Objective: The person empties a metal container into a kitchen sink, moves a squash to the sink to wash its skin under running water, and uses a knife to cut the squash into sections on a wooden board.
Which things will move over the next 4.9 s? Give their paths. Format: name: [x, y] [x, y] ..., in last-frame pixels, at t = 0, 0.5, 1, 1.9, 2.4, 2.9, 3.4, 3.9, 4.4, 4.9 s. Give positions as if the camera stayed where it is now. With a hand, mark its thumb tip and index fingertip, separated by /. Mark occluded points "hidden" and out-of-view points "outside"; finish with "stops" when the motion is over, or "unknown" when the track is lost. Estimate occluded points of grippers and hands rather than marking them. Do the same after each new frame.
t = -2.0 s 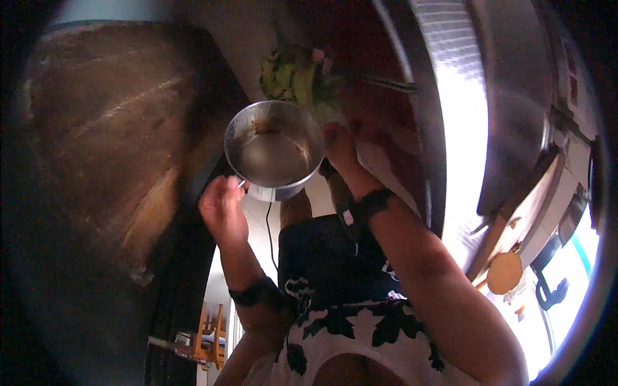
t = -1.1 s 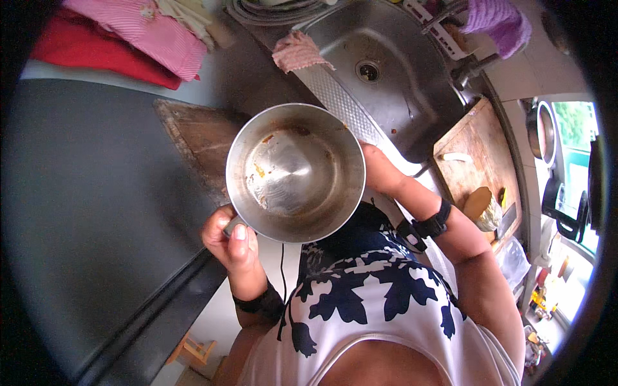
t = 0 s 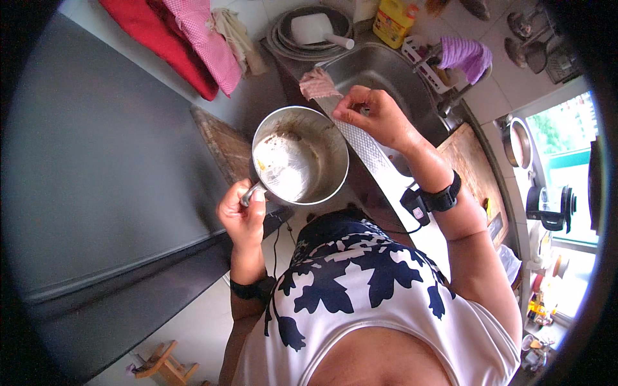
large stainless steel mug: [300, 155] [323, 150] [336, 173] [250, 374] outside outside outside outside outside outside
left hand: [259, 192]/[249, 208] [274, 179]/[264, 198] [279, 212]/[278, 226] outside outside outside outside outside outside outside
right hand: [339, 114]/[342, 112] [403, 124]/[406, 113] [394, 137]/[393, 126] [268, 285]/[245, 308] [219, 337]/[209, 330] [194, 344]/[198, 349] [200, 373]/[205, 378] [184, 362]/[189, 365] [152, 358]/[155, 361] [151, 368]/[153, 368]

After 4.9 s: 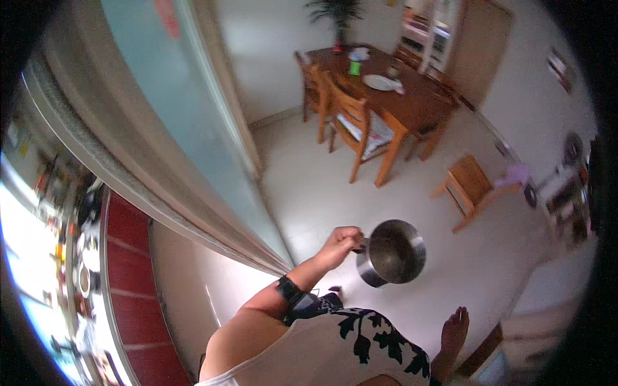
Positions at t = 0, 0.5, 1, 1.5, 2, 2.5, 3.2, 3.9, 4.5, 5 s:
large stainless steel mug: [392, 253] [367, 251] [279, 327] [198, 350] [150, 319] [113, 283] [92, 221] [90, 210] [90, 208] [88, 203]
left hand: [358, 241]/[357, 245] [331, 256]/[329, 266] [259, 348]/[263, 357] [184, 368]/[190, 375] [139, 339]/[146, 347] [102, 302]/[107, 310] [80, 234]/[81, 239] [77, 217]/[79, 220] [77, 216]/[79, 218] [76, 211]/[77, 212]
right hand: [465, 317]/[465, 307] [448, 208]/[441, 207] [370, 249]/[366, 252] [263, 296]/[261, 299] [179, 242]/[179, 245] [142, 201]/[143, 205] [147, 152]/[149, 156] [164, 142]/[166, 146] [165, 141]/[169, 145] [159, 142]/[165, 146]

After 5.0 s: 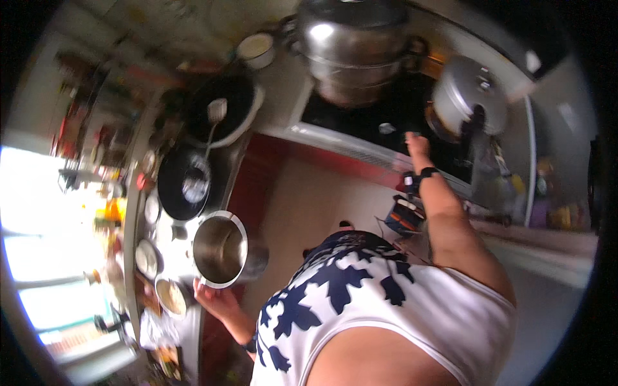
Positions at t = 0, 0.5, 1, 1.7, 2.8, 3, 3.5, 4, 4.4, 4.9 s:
large stainless steel mug: [227, 250] [238, 246] [235, 254] [240, 256] [252, 265] [278, 295] outside outside outside outside
stove control knob: [409, 137] [416, 136] [416, 135] [417, 133] [399, 165] [399, 165] hidden hidden hidden hidden
left hand: [199, 292]/[198, 277] [209, 281]/[212, 291] [208, 287]/[214, 298] [211, 288]/[217, 300] [206, 259]/[208, 262] [224, 278]/[228, 280] [320, 384]/[315, 382] outside outside outside
right hand: [407, 133]/[409, 143] [417, 129]/[417, 139] [417, 127]/[419, 138] [418, 125]/[421, 136] [378, 293]/[373, 294] [381, 329]/[375, 327] outside outside outside outside

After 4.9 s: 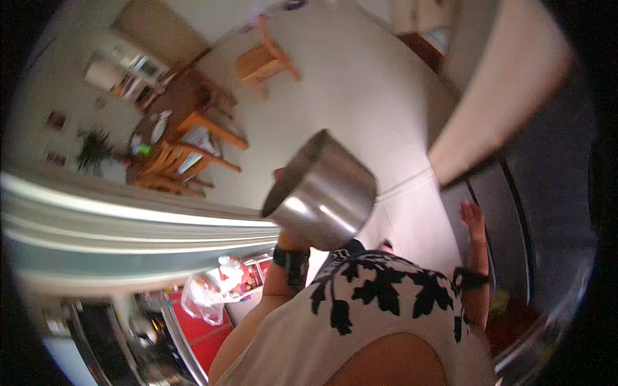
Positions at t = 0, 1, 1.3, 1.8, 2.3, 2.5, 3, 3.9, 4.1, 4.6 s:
large stainless steel mug: [320, 191] [239, 130] [210, 132] [178, 142] [159, 138] [161, 135] [154, 128] stops
crumpled white tissue: hidden [162, 113] [162, 113] [162, 113] [162, 113] [165, 114] [165, 113] [133, 109] stops
left hand: [294, 189]/[304, 186] [214, 152]/[219, 144] [190, 159]/[192, 150] [162, 161]/[168, 160] [146, 149]/[151, 147] [148, 143]/[152, 143] [143, 136]/[145, 136] [139, 136]/[142, 136] stops
right hand: [467, 202]/[462, 208] [365, 57]/[369, 63] [292, 50]/[296, 54] [212, 83]/[216, 84] [171, 107]/[174, 105] [169, 117]/[170, 114] [169, 114]/[168, 115] [137, 107]/[137, 114] stops

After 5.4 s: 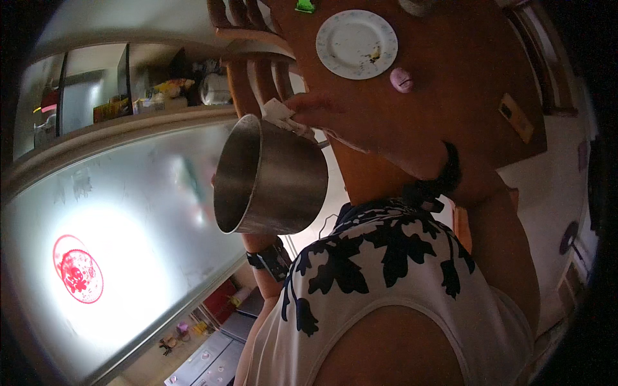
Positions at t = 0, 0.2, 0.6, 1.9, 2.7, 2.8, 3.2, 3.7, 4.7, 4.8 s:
large stainless steel mug: [269, 177] [280, 172] [303, 167] [289, 186] [275, 162] [272, 158] [265, 167] stops
crumpled white tissue: [283, 117] [299, 120] [345, 100] hidden hidden [261, 164] [254, 167] [242, 154] hidden hidden
left hand: [241, 212]/[247, 196] [231, 183]/[237, 164] [244, 156]/[249, 161] [245, 157]/[242, 172] [233, 166]/[240, 179] [221, 172]/[231, 184] [192, 193]/[212, 185] [188, 194]/[209, 185] [202, 181]/[217, 179] [202, 180]/[217, 182]
right hand: [319, 110]/[298, 109] [317, 132]/[302, 121] [352, 107]/[334, 92] [321, 174]/[318, 163] [269, 180]/[259, 182] [265, 159]/[253, 157] [256, 165]/[243, 153] [244, 148]/[238, 146] [242, 185]/[236, 182] [242, 188]/[235, 185]

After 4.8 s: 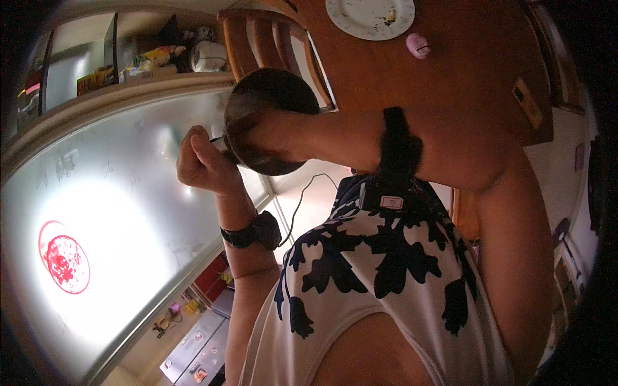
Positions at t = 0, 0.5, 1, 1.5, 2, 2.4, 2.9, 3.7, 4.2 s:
large stainless steel mug: [269, 122] [261, 122] [255, 171] [256, 241] [253, 301] [257, 294] [260, 274] [251, 282] [234, 286]
crumpled white tissue: hidden [234, 140] [269, 72] [241, 194] [242, 301] [253, 289] [253, 279] [254, 266] [240, 275]
left hand: [190, 133]/[208, 138] [188, 142]/[205, 142] [190, 199]/[213, 198] [211, 249]/[224, 253] [226, 302]/[236, 300] [234, 296]/[242, 294] [246, 279]/[255, 280] [243, 287]/[250, 289] [229, 292]/[235, 294]
right hand: [237, 147]/[229, 145] [237, 133]/[224, 137] [276, 64]/[247, 72] [237, 190]/[227, 182] [240, 300]/[237, 298] [252, 286]/[250, 288] [269, 255]/[271, 255] [253, 260]/[256, 265] [239, 272]/[240, 272]

